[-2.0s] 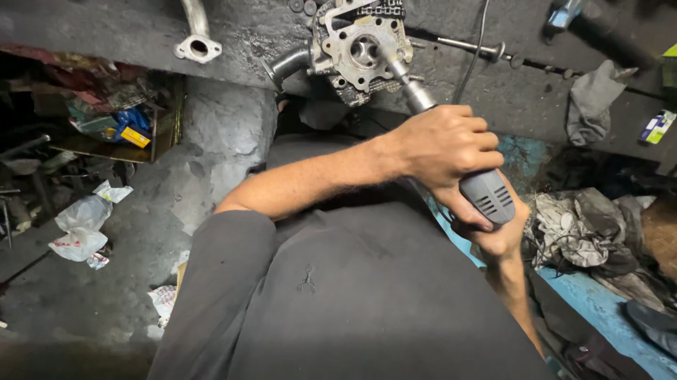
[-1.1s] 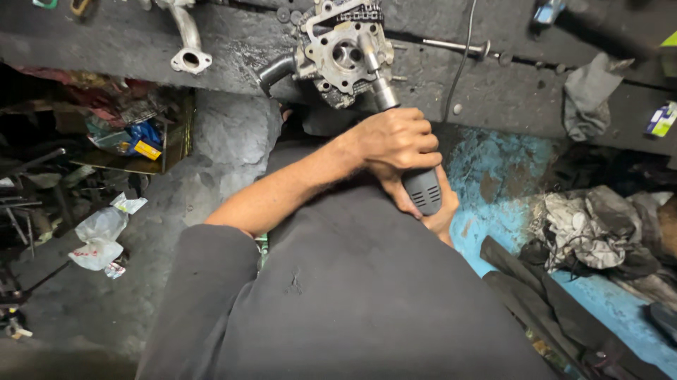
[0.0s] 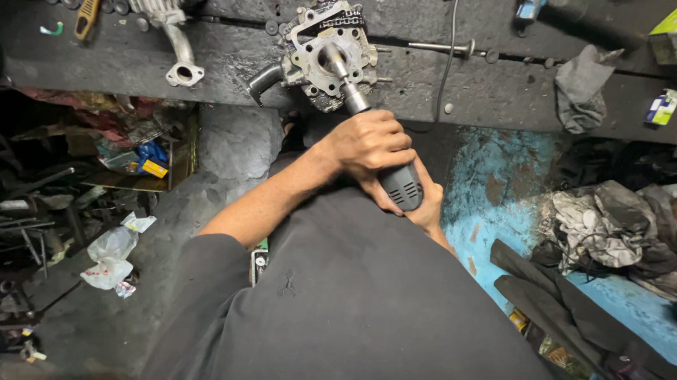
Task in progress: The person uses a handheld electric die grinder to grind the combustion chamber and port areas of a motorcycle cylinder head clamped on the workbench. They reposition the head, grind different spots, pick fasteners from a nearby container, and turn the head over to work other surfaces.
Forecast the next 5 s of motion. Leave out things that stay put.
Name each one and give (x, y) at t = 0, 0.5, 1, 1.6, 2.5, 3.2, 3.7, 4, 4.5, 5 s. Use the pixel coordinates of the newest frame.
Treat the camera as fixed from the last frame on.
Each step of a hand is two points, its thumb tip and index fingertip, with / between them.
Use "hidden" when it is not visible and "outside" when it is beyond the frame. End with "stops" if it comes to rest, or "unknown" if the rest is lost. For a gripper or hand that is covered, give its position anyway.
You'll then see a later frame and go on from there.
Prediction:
left hand: (403, 201)/(409, 152) (396, 204)/(405, 156) (397, 214)/(410, 163) (387, 212)/(400, 160) (387, 212)/(404, 159) (390, 219)/(409, 169) (387, 218)/(405, 167) (385, 209)/(399, 160) (388, 212)/(402, 160) (393, 209)/(406, 157)
right hand: (378, 185)/(396, 148) (375, 191)/(399, 152) (373, 205)/(407, 159) (366, 194)/(397, 154) (382, 180)/(405, 148) (377, 197)/(407, 161) (373, 197)/(404, 159) (372, 187)/(393, 155) (372, 187)/(395, 154) (379, 202)/(409, 150)

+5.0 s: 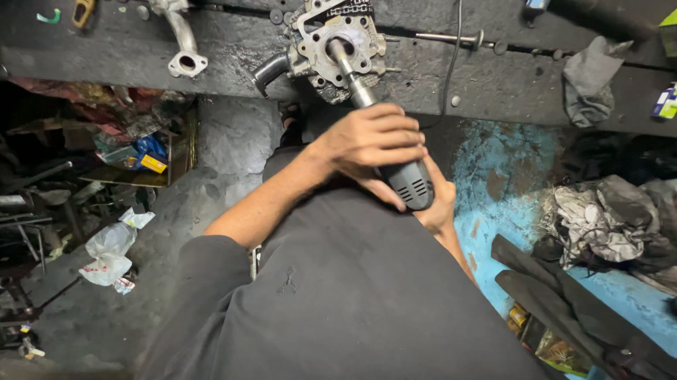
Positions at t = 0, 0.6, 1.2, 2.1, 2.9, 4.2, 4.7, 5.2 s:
grey electric drill with grinding bit: (400, 167) (425, 128) (433, 119) (468, 125) (461, 133) (485, 152) (505, 148) (444, 145)
cylinder head with black pipe and chain: (335, 50) (335, 50) (337, 49) (331, 46) (279, 17) hidden (365, 3) (334, 14)
left hand: (401, 203)/(415, 149) (233, 46)/(251, 34) (228, 37)/(256, 34) (324, 74)/(303, 65) (258, 4)/(224, 7) unknown
right hand: (385, 196)/(417, 143) (448, 193)/(450, 118) (462, 187)/(455, 106) (453, 188)/(467, 153) (455, 192)/(461, 162) (465, 202)/(468, 198) (472, 199)/(491, 172) (440, 199)/(451, 170)

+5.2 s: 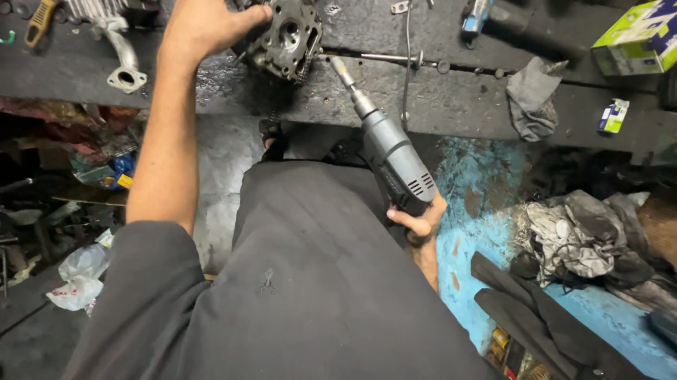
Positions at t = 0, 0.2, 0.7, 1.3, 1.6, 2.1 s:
grey electric drill with grinding bit: (396, 158) (391, 145) (377, 137) (356, 145) (351, 146) (376, 168)
left hand: (258, 18)/outside (260, 24)/outside (383, 170)/(379, 112) (362, 179)/(366, 123) (354, 181)/(360, 123) (372, 200)/(388, 150)
right hand: (393, 211)/(405, 184) (390, 201)/(403, 161) (377, 193)/(385, 148) (356, 198)/(374, 137) (355, 191)/(371, 132) (370, 200)/(397, 151)

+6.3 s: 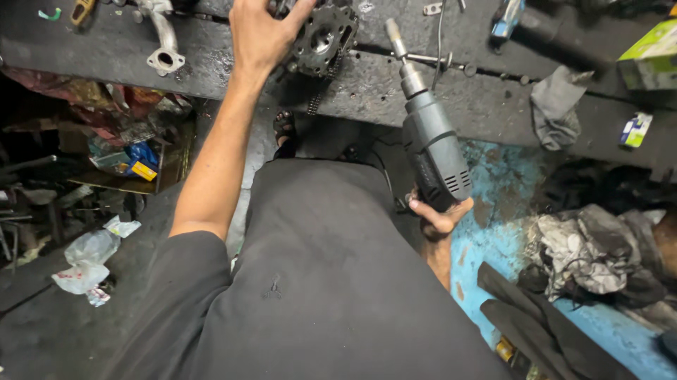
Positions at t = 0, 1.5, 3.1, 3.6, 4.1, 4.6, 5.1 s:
grey electric drill with grinding bit: (435, 146) (402, 129) (450, 146) (416, 120) (405, 120) (397, 126) (375, 170)
cylinder head with black pipe and chain: (315, 38) (287, 38) (313, 79) (306, 72) (300, 64) (307, 60) (308, 66)
left hand: outside (405, 164)/(420, 87) (320, 39)/(279, 40) unknown
right hand: (413, 200)/(426, 180) (419, 172)/(425, 113) (437, 204)/(454, 176) (437, 173)/(435, 127) (442, 176)/(432, 109) (433, 179)/(418, 106) (395, 212)/(404, 157)

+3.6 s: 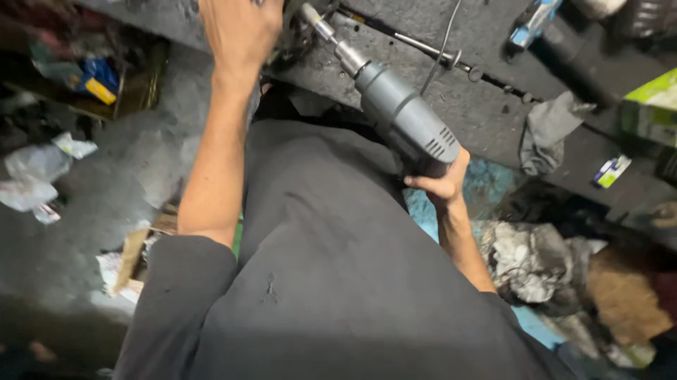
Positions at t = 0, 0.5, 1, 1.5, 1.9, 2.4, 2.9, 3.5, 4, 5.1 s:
grey electric drill with grinding bit: (404, 116) (391, 121) (377, 132) (348, 164) (376, 175) (403, 144) (404, 123) (399, 146) (398, 129) (389, 114)
cylinder head with black pipe and chain: (296, 27) (289, 17) (295, 20) (296, 27) (275, 25) (275, 25) (275, 25) (275, 25) (275, 25) outside
right hand: (411, 179)/(422, 128) (413, 189)/(422, 115) (400, 200)/(405, 117) (359, 212)/(380, 159) (351, 219)/(393, 183) (395, 182)/(400, 154) (403, 161)/(397, 145) (391, 175)/(407, 130) (389, 167)/(395, 152) (390, 169)/(410, 124)

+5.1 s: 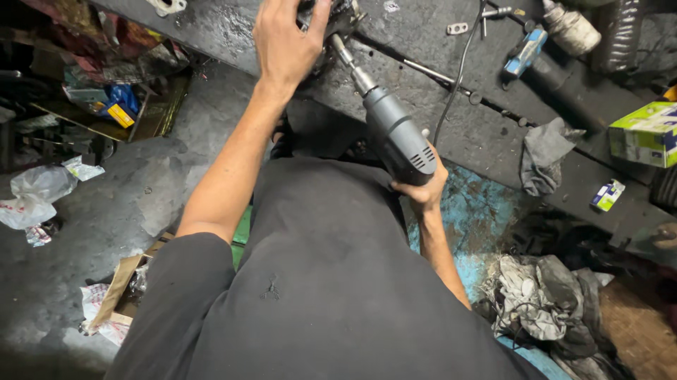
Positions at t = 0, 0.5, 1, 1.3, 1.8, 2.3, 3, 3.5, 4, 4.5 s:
grey electric drill with grinding bit: (398, 133) (397, 141) (388, 144) (386, 141) (391, 137) (415, 111) (420, 102) (423, 103) stops
left hand: outside (319, 5)/(308, 7) (315, 2)/(307, 4) outside/(307, 1) outside outside outside stops
right hand: (398, 184)/(417, 143) (396, 194)/(402, 161) (388, 198)/(404, 145) (387, 195)/(405, 142) (394, 191)/(400, 151) (410, 166)/(425, 142) (414, 155)/(425, 130) (417, 156)/(426, 132) stops

